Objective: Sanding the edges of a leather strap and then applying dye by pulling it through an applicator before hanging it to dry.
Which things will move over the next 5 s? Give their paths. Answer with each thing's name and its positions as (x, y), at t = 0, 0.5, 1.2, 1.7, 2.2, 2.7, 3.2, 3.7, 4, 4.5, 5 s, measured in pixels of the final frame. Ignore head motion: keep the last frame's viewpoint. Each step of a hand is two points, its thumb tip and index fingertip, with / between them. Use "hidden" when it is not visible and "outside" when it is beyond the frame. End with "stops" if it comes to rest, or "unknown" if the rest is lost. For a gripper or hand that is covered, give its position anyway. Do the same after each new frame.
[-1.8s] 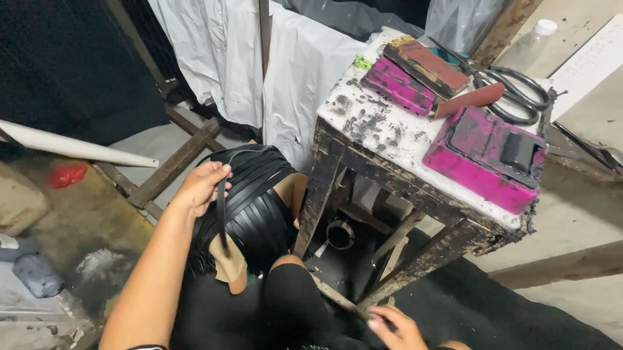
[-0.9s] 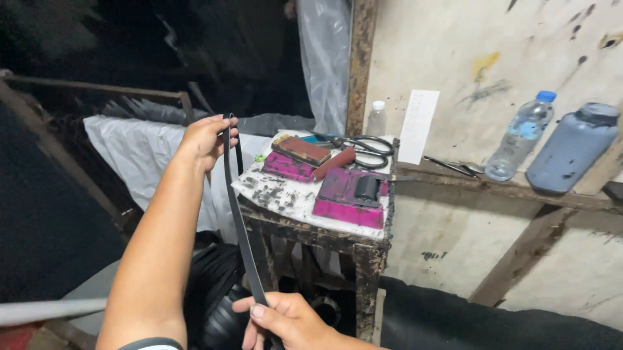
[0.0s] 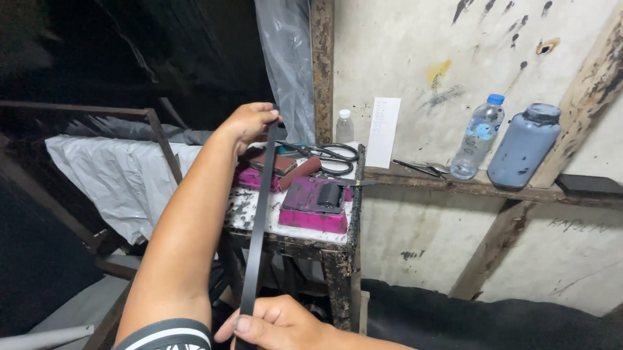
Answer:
black leather strap: (261, 214) (255, 225) (275, 214) (257, 220) (254, 222) (255, 221) (242, 216) (249, 217) (253, 211) (253, 214) (247, 207)
reddish-brown sanding block: (273, 160) (273, 160) (273, 160) (273, 160) (273, 153) (329, 154) stops
small stained magenta box: (256, 178) (256, 178) (256, 178) (256, 178) (256, 178) (256, 178) (258, 168) (322, 121) (347, 135) (345, 140) (347, 141)
left hand: (277, 113)/(274, 106) (272, 135)/(252, 116) (298, 121)/(275, 108) (262, 266)/(256, 250) (259, 270)/(253, 248) (261, 270)/(256, 248) (250, 270)/(242, 248) (256, 268)/(249, 246) (261, 268)/(250, 248) (260, 268)/(250, 250) (249, 246)/(244, 228)
right hand: (238, 323)/(222, 334) (235, 331)/(220, 316) (262, 306)/(254, 298) (253, 329)/(293, 317) (279, 167)/(276, 144) (314, 154)/(319, 134) (255, 180)/(253, 148) (324, 124)/(320, 107) (351, 144)/(348, 125) (341, 136)/(341, 125) (247, 172)/(238, 175)

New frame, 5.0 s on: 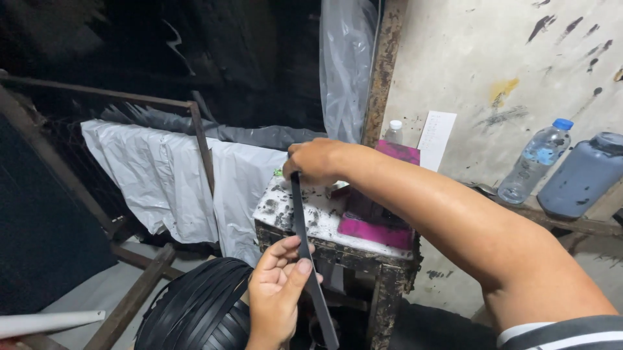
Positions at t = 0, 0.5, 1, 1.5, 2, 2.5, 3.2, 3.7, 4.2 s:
black leather strap: (300, 219) (336, 190) (330, 191) (318, 195) (327, 223) (328, 227) (317, 237) (316, 246) (326, 255)
reddish-brown sanding block: (376, 169) (376, 169) (376, 169) (376, 169) (376, 169) (381, 172) (501, 308) outside (443, 349)
left hand: (306, 263)/(298, 241) (337, 267)/(335, 239) (333, 275)/(332, 247) (322, 275)/(317, 244) (331, 307)/(333, 281) (330, 324)/(325, 291) outside/(304, 320) outside outside
right hand: (299, 181)/(287, 182) (343, 114)/(339, 118) (333, 115)/(312, 110) (323, 131)/(326, 126) (370, 132)/(354, 132) (371, 181)/(375, 171) (501, 320)/(510, 273) (449, 348)/(442, 331) (467, 340)/(462, 325)

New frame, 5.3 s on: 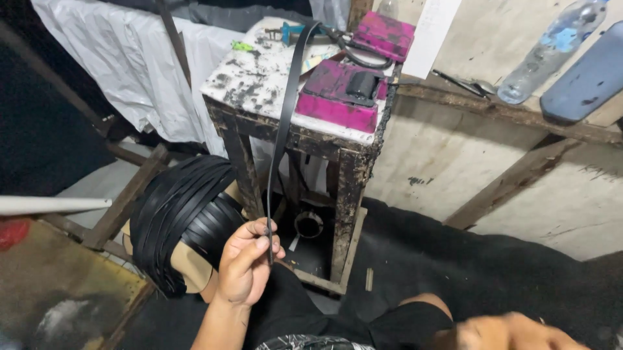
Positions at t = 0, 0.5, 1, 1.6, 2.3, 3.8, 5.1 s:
black leather strap: (283, 131) (287, 135) (285, 137) (288, 138) (286, 143) (284, 149) (290, 160)
reddish-brown sanding block: hidden hidden (493, 305) (314, 242) (270, 272) (275, 256) (295, 224)
left hand: (264, 241)/(265, 233) (271, 242)/(270, 235) (269, 248)/(268, 237) (267, 259)/(272, 230) (263, 261)/(275, 228) (251, 290)/(273, 251) (262, 288)/(278, 234)

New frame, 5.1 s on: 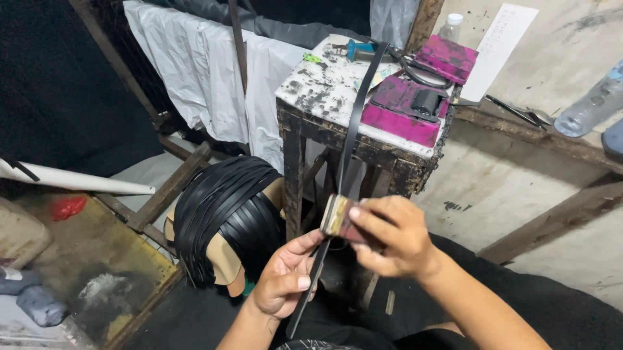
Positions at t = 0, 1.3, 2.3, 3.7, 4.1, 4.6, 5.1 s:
black leather strap: (346, 165) (342, 168) (339, 171) (338, 178) (339, 181) (340, 171) (335, 183)
reddish-brown sanding block: (350, 222) (340, 249) (349, 219) (324, 258) (312, 310) (346, 218) (321, 272)
left hand: (308, 280)/(325, 233) (315, 272)/(329, 231) (301, 283)/(319, 235) (297, 289)/(323, 236) (302, 285)/(322, 238) (298, 292)/(318, 242) (300, 273)/(317, 223)
right hand: (357, 242)/(355, 213) (355, 269)/(345, 240) (355, 241)/(352, 210) (344, 278)/(329, 248) (336, 336)/(311, 306) (355, 245)/(348, 210) (343, 292)/(329, 260)

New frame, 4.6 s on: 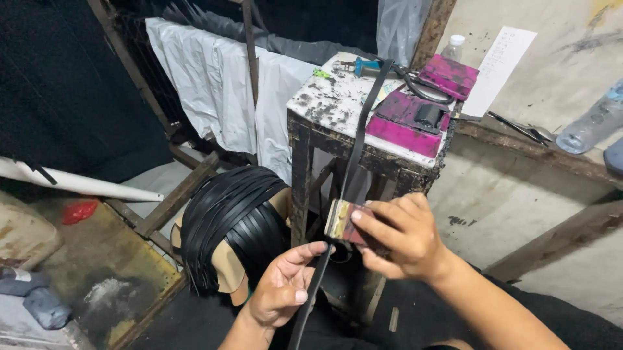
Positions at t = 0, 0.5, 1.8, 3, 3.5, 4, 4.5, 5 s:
black leather strap: (349, 180) (343, 190) (348, 183) (324, 188) (301, 181) (308, 201) (320, 205) (328, 208)
reddish-brown sanding block: (354, 224) (330, 274) (355, 228) (355, 214) (331, 152) (340, 202) (317, 259) (323, 255)
left hand: (306, 295)/(326, 248) (309, 276)/(325, 229) (310, 274)/(328, 247) (294, 292)/(306, 237) (280, 298)/(288, 245) (286, 276)/(299, 236) (299, 282)/(313, 233) (304, 282)/(320, 233)
right hand: (363, 250)/(356, 216) (350, 294)/(338, 263) (362, 250)/(360, 220) (357, 240)/(355, 195) (334, 184)/(337, 141) (338, 223)/(349, 184) (328, 281)/(325, 248) (337, 276)/(331, 247)

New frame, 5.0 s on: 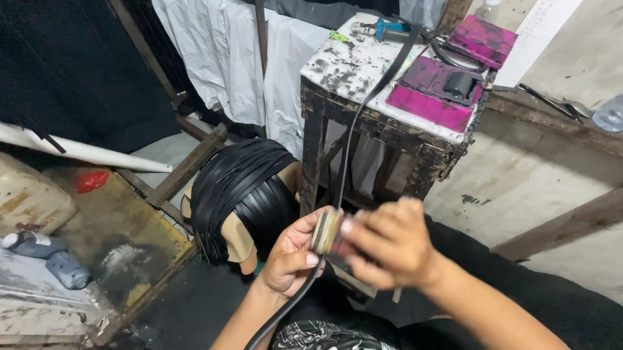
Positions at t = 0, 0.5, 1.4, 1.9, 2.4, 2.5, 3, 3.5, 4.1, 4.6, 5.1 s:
black leather strap: (342, 185) (345, 172) (348, 172) (349, 169) (343, 176) (344, 181) (340, 182) (339, 184) (354, 163) (347, 179) (349, 181)
reddish-brown sanding block: (337, 234) (352, 215) (350, 219) (361, 203) (328, 282) (345, 227) (331, 259) (333, 256) (361, 200) (329, 275) (344, 251)
left hand: (315, 260)/(332, 211) (318, 245)/(332, 219) (315, 260)/(333, 214) (317, 244)/(328, 224) (313, 259)/(327, 213) (309, 267)/(331, 218) (301, 266)/(326, 221) (316, 245)/(325, 218) (313, 265)/(331, 219) (314, 265)/(326, 222) (315, 260)/(330, 217)
right hand: (351, 256)/(346, 226) (356, 237)/(358, 204) (363, 238)/(358, 209) (364, 223)/(365, 193) (342, 298)/(327, 273) (359, 246)/(352, 216) (345, 276)/(333, 248) (349, 275)/(337, 246) (364, 224)/(365, 191) (342, 290)/(329, 269) (358, 270)/(348, 242)

